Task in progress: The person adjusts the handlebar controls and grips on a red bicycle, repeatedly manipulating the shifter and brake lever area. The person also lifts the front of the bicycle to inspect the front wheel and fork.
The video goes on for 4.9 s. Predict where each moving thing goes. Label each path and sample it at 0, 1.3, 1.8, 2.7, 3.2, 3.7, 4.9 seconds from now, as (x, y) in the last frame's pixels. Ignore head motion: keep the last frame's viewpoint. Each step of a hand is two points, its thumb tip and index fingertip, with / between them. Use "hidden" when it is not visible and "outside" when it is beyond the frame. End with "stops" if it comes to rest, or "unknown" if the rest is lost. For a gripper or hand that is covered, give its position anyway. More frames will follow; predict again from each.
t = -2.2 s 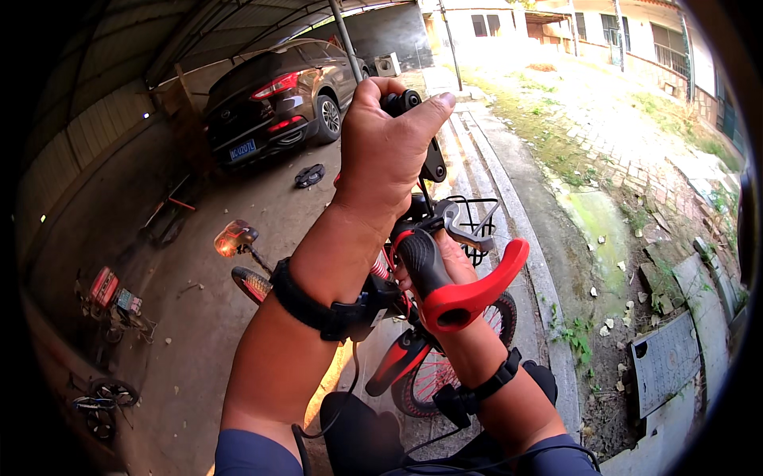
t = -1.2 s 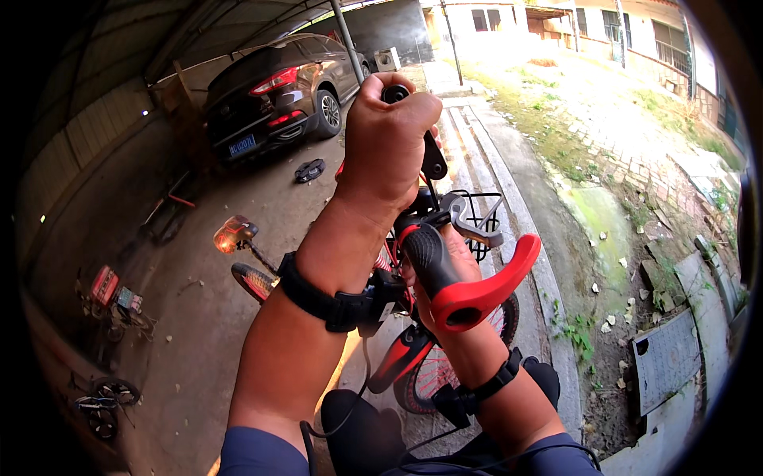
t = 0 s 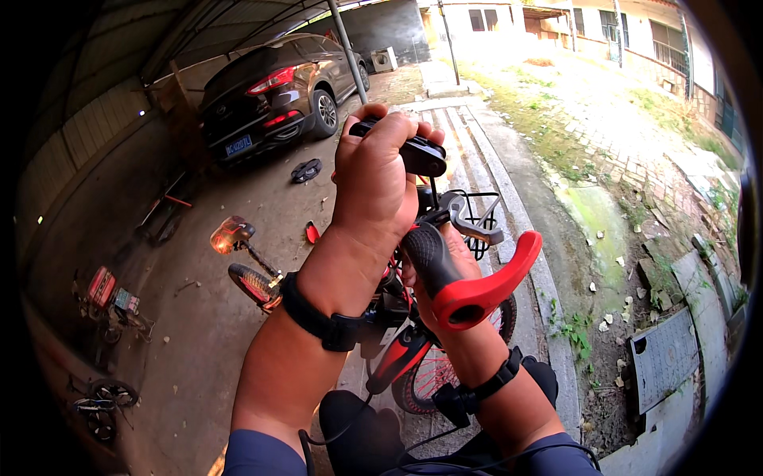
black folding hex key tool: (408, 149) (407, 166) (403, 170) (405, 169) (420, 160) (422, 165) (436, 158)
left hand: (413, 121)/(392, 104) (420, 188)/(422, 148) (410, 201)/(419, 150) (408, 206)/(439, 149) (447, 164)/(428, 157) (435, 164)/(433, 153) (455, 168)/(410, 172)
right hand: (445, 221)/(421, 232) (443, 221)/(411, 224) (440, 224)/(423, 211) (432, 229)/(446, 183) stops

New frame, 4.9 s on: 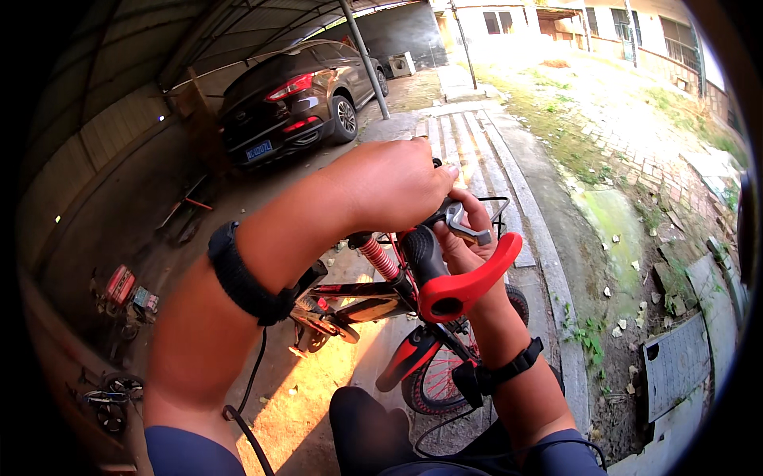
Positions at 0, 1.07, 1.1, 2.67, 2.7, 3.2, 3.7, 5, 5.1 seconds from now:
black folding hex key tool: (435, 164) (423, 184) (422, 186) (324, 355) (324, 357) (330, 366) (334, 365) (342, 282) (341, 283)
red and black bicycle: (391, 289) (390, 289) (389, 290) (374, 298) (374, 298) (370, 300) (374, 298) (378, 313) (380, 316)
left hand: (452, 173)/(413, 178) (439, 195)/(425, 179) (438, 197)/(425, 180) (321, 335)/(329, 337) (323, 338)/(331, 340) (330, 348)/(337, 349) (335, 347)/(342, 348) (366, 276)/(362, 279) (363, 274)/(360, 278)
right hand: (431, 229)/(446, 190) (427, 235)/(446, 193) (426, 235)/(445, 193) (420, 260)/(503, 218) (419, 261)/(502, 217) (485, 263)/(489, 196) (478, 239)/(478, 188) (513, 205)/(493, 180) (486, 218)/(516, 172)

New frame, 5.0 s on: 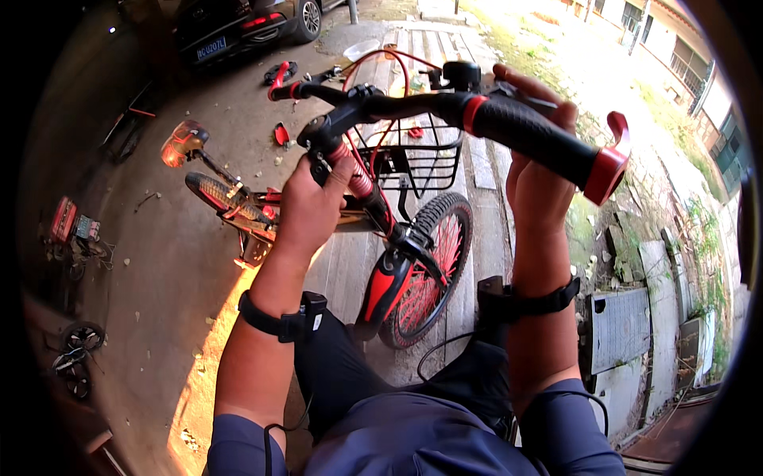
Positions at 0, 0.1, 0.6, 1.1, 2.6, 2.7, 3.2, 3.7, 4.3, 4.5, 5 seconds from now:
black folding hex key tool: (318, 167) (316, 168) (314, 167) (314, 168) (313, 169) (312, 169) (281, 197) (455, 18) (455, 44) (456, 42) (449, 44)
red and black bicycle: (372, 205) (375, 208) (380, 210) (381, 209) (380, 211) (377, 211) (378, 206) (384, 200) (392, 193) (395, 195) (396, 188)
left hand: (351, 159)/(342, 165) (348, 157)/(340, 163) (347, 157)/(340, 160) (344, 157)/(340, 160) (345, 159)/(338, 162) (344, 160)/(337, 164) (279, 159)/(291, 148) (482, 60)/outside (472, 84)/(485, 32) (471, 92)/(490, 36) (447, 90)/(490, 46)
right hand: (568, 104)/(538, 75) (539, 107)/(565, 76) (526, 138)/(577, 85) (566, 167)/(605, 94) (585, 97)/(513, 60) (573, 91)/(510, 61) (523, 102)/(511, 80) (488, 116)/(493, 82) (475, 120)/(489, 86) (471, 125)/(488, 91) (468, 128)/(487, 91)

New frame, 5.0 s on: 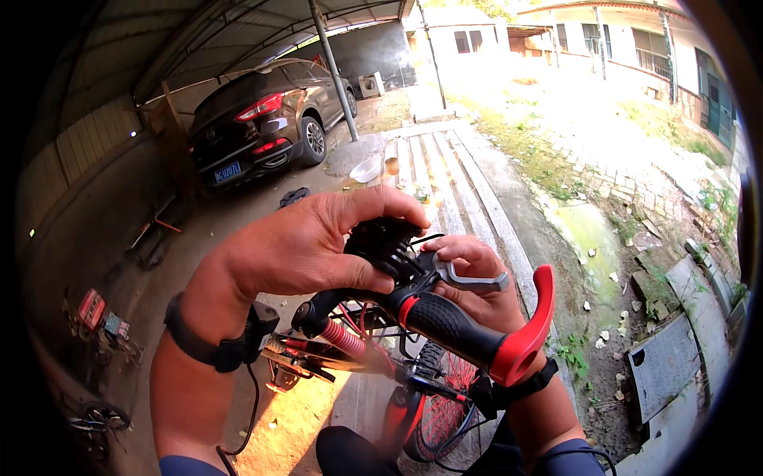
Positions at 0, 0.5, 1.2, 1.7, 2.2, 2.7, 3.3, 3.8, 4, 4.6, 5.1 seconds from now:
black folding hex key tool: (384, 244) (395, 227) (388, 243) (407, 234) (388, 249) (389, 248) (393, 267) (355, 255) (342, 261) (370, 270) (389, 247)
left hand: (388, 290)/(423, 230) (389, 272)/(431, 218) (405, 277)/(421, 235) (419, 242)/(408, 231) (401, 272)/(412, 235) (395, 277)/(431, 245) (423, 239)/(404, 233) (383, 211)/(370, 219) (374, 218)/(362, 225) (394, 241)/(388, 226) (404, 259)/(415, 228)
right hand: (433, 291)/(441, 256) (430, 291)/(440, 258) (431, 293)/(441, 258) (430, 294)/(441, 258) (429, 295)/(440, 256) (430, 294)/(440, 256) (430, 292)/(439, 257) (424, 364)/(484, 259) (413, 351)/(469, 282) (430, 364)/(489, 252) (431, 372)/(482, 272)

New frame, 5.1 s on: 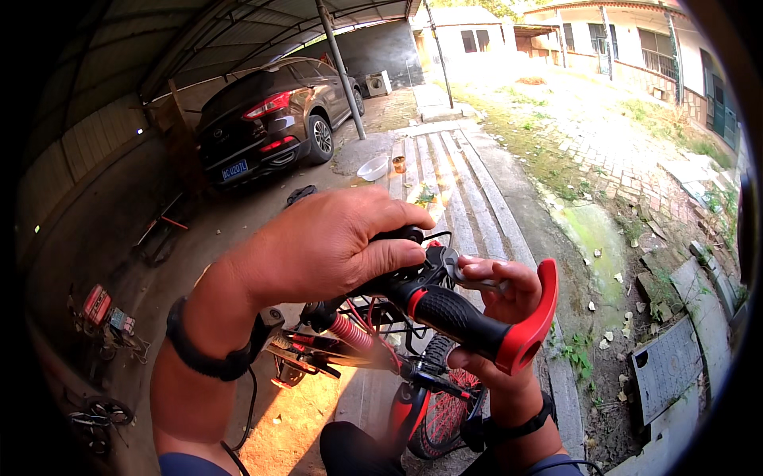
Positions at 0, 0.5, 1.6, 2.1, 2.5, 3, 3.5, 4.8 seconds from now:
black folding hex key tool: (398, 242) (399, 238) (400, 243) (393, 242) (400, 233) (396, 241) (372, 253) (273, 353)
left hand: (412, 253)/(423, 224) (414, 253)/(435, 231) (411, 260)/(432, 230) (388, 263)/(429, 238) (384, 262)/(436, 244) (401, 251)/(425, 229) (398, 211)/(385, 211) (256, 319)/(270, 314)
right hand: (437, 365)/(488, 268) (426, 331)/(478, 252) (463, 296)/(461, 268) (452, 296)/(460, 262) (446, 300)/(459, 261) (441, 302)/(459, 256) (442, 285)/(442, 269) (447, 338)/(494, 265)

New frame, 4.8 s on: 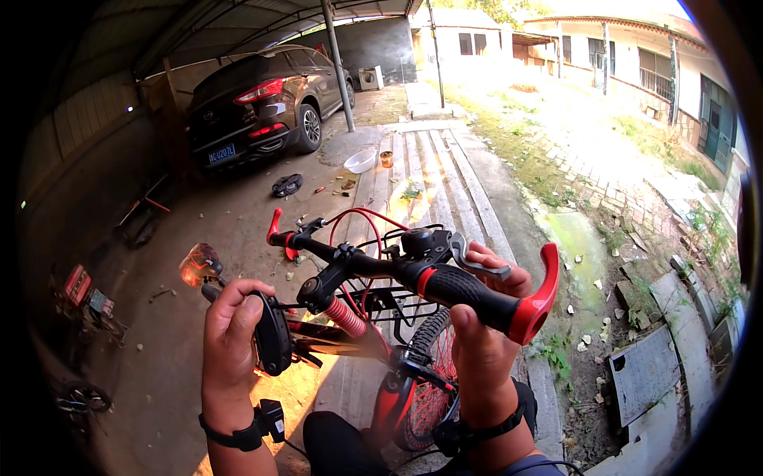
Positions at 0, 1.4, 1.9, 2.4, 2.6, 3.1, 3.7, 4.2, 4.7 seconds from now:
black folding hex key tool: (271, 333) (273, 382) (286, 409) (294, 412) (298, 413) (304, 421) (310, 430) stops
red and black bicycle: (370, 340) (361, 345) (362, 352) (362, 353) (364, 352) (375, 339) (376, 336) (388, 334) (383, 334)
left hand: (256, 297)/(269, 293) (255, 354)/(266, 350) (271, 386)/(280, 387) (281, 390)/(291, 391) (284, 390)/(294, 391) (290, 400)/(302, 402) (302, 414)/(311, 413) stops
right hand: (453, 316)/(493, 252) (471, 295)/(536, 235) (503, 303)/(503, 231) (487, 277)/(496, 235) (487, 279)/(505, 230) (468, 330)/(472, 308) (453, 358)/(434, 341) (453, 348)/(442, 339) (451, 358)/(433, 339)

